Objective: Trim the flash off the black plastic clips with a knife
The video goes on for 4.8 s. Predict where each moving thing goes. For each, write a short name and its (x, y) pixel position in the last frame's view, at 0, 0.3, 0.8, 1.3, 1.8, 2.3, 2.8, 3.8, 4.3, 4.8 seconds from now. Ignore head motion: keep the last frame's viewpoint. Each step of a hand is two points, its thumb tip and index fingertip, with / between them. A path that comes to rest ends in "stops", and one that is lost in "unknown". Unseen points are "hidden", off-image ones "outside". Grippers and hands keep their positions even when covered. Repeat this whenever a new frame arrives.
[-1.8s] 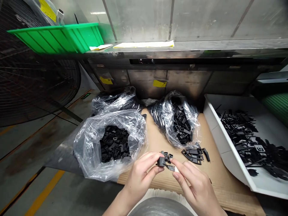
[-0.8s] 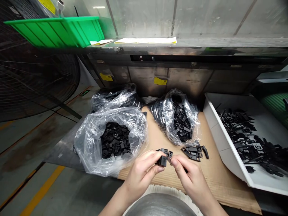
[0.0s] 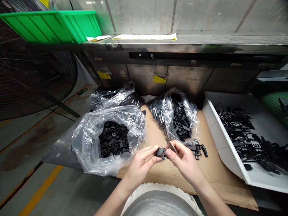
metal utility knife: (175, 151) (173, 146) (180, 165) (184, 151) (180, 160) (175, 162) (178, 160) (188, 168) (189, 163) (185, 170)
black plastic clip: (160, 152) (161, 153) (161, 155) (161, 161) (164, 164) (157, 149) (159, 155) (162, 159) stops
left hand: (162, 156)/(165, 157) (163, 159)/(168, 155) (161, 159)/(167, 152) (163, 165)/(168, 160) (169, 171)/(172, 166) (156, 150)/(157, 138) (160, 156)/(167, 153) (162, 162)/(169, 158) stops
right hand: (166, 150)/(167, 153) (165, 143)/(166, 148) (175, 166)/(167, 156) (181, 155)/(175, 151) (167, 155)/(169, 163) (175, 165)/(168, 157) (173, 161)/(166, 155) (177, 168)/(172, 160) (180, 163)/(178, 170) (176, 170)/(167, 163)

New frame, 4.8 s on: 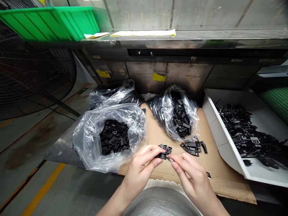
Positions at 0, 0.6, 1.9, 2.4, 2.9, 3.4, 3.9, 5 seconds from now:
metal utility knife: (184, 165) (182, 161) (177, 168) (185, 163) (174, 157) (183, 157) (186, 155) (171, 170)
black plastic clip: hidden hidden hidden (161, 156) (162, 153) (165, 151) (164, 159) (154, 140)
left hand: (162, 159)/(169, 156) (163, 159)/(171, 153) (161, 157)/(168, 152) (120, 134)/(121, 129) (147, 147)/(151, 148) (164, 155)/(168, 149) (164, 162)/(168, 155) (156, 144)/(158, 138)
right hand: (175, 165)/(166, 159) (176, 164)/(170, 157) (170, 168)/(163, 157) (169, 159)/(163, 153) (164, 157)/(164, 155) (177, 160)/(172, 150) (181, 155)/(176, 154) (167, 163)/(169, 177)

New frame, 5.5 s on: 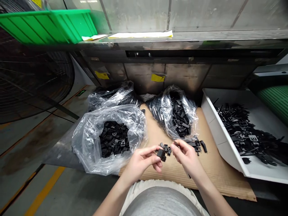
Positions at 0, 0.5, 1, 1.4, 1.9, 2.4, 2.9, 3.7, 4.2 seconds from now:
metal utility knife: (181, 156) (182, 174) (181, 171) (179, 160) (187, 166) (191, 154) (178, 164) (185, 164) (185, 170)
black plastic clip: (161, 155) (165, 157) (166, 158) (161, 156) (163, 160) (164, 162) (162, 160) (164, 157) (164, 158)
left hand: (160, 156)/(163, 153) (168, 162)/(168, 154) (169, 168)/(171, 155) (164, 162)/(166, 156) (163, 162)/(166, 155) (165, 167)/(169, 161) (162, 151)/(161, 149) (167, 161)/(171, 160) (166, 161)/(172, 158)
right hand: (170, 145)/(171, 151) (168, 153)/(163, 152) (168, 153)/(166, 154) (175, 158)/(168, 151) (169, 166)/(164, 156) (183, 153)/(177, 147) (174, 162)/(168, 166) (175, 163)/(167, 157) (174, 163)/(170, 170)

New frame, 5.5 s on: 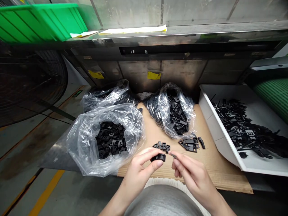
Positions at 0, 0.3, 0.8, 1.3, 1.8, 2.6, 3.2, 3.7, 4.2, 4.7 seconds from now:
metal utility knife: (177, 160) (178, 166) (184, 163) (183, 158) (183, 162) (182, 170) (188, 175) (181, 167) (180, 169) (179, 157)
black plastic clip: (158, 158) (160, 158) (161, 158) (165, 161) (165, 162) (164, 162) (163, 160) (164, 159) (163, 158) (142, 144)
left hand: (163, 160)/(168, 158) (162, 161)/(168, 157) (163, 161)/(168, 162) (165, 165)/(171, 160) (166, 165)/(172, 160) (158, 162)/(168, 158) (160, 160)/(168, 155) (166, 168)/(168, 158) (163, 164)/(166, 155) (141, 149)/(143, 141)
right hand: (178, 162)/(167, 154) (172, 165)/(163, 163) (172, 163)/(168, 161) (174, 157)/(172, 160) (170, 161)/(172, 167) (174, 166)/(167, 169) (174, 164)/(169, 166) (167, 158)/(164, 158) (167, 160)/(162, 156) (172, 156)/(167, 152)

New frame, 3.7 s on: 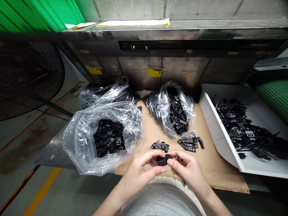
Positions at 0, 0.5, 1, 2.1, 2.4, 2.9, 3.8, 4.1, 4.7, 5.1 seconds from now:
metal utility knife: (181, 169) (180, 171) (179, 158) (182, 160) (180, 163) (186, 164) (178, 159) (173, 162) (181, 162) (171, 172)
black plastic clip: (163, 160) (163, 159) (141, 144) hidden hidden hidden hidden hidden hidden hidden
black plastic clip: (166, 148) (166, 148) (166, 148) (169, 150) (167, 155) (164, 155) (160, 150) (157, 153) (162, 154) (158, 149)
left hand: (165, 170)/(168, 159) (162, 165)/(166, 156) (140, 149)/(142, 141) (159, 154)/(162, 151) (167, 159)/(170, 154) (169, 164)/(170, 166) (162, 156)/(165, 150) (160, 158)/(162, 151) (163, 159)/(168, 151) (160, 153)/(163, 147)
right hand: (167, 160)/(164, 159) (167, 161)/(162, 157) (171, 157)/(167, 152) (168, 157)/(169, 146) (165, 164)/(163, 154) (169, 161)/(166, 150) (180, 161)/(170, 154) (172, 165)/(165, 157) (178, 157)/(169, 154) (164, 166)/(164, 180)

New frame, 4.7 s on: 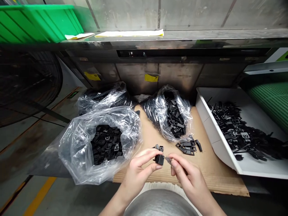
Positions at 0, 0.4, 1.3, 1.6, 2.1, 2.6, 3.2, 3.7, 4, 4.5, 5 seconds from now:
metal utility knife: (178, 166) (169, 177) (175, 161) (179, 166) (174, 164) (179, 170) (170, 172) (181, 173) (179, 174) (171, 197) (181, 175)
black plastic clip: (159, 159) (155, 154) (155, 158) (155, 160) (155, 160) (157, 161) (157, 165) (157, 164) (158, 167) (158, 165) (159, 163)
left hand: (161, 164)/(164, 156) (158, 158)/(160, 152) (159, 161)/(162, 157) (159, 163)/(162, 158) (158, 162)/(163, 157) (160, 164)/(164, 160) (159, 166)/(164, 166) (152, 163)/(162, 160) (153, 165)/(163, 162) (157, 165)/(164, 161) (162, 171)/(162, 159)
right hand: (174, 162)/(166, 159) (161, 171)/(162, 186) (173, 165)/(165, 157) (173, 165)/(165, 156) (170, 165)/(162, 159) (169, 167)/(162, 166) (166, 174)/(162, 186) (172, 169)/(165, 167) (171, 170)/(164, 170) (167, 192)/(164, 204) (170, 168)/(165, 159)

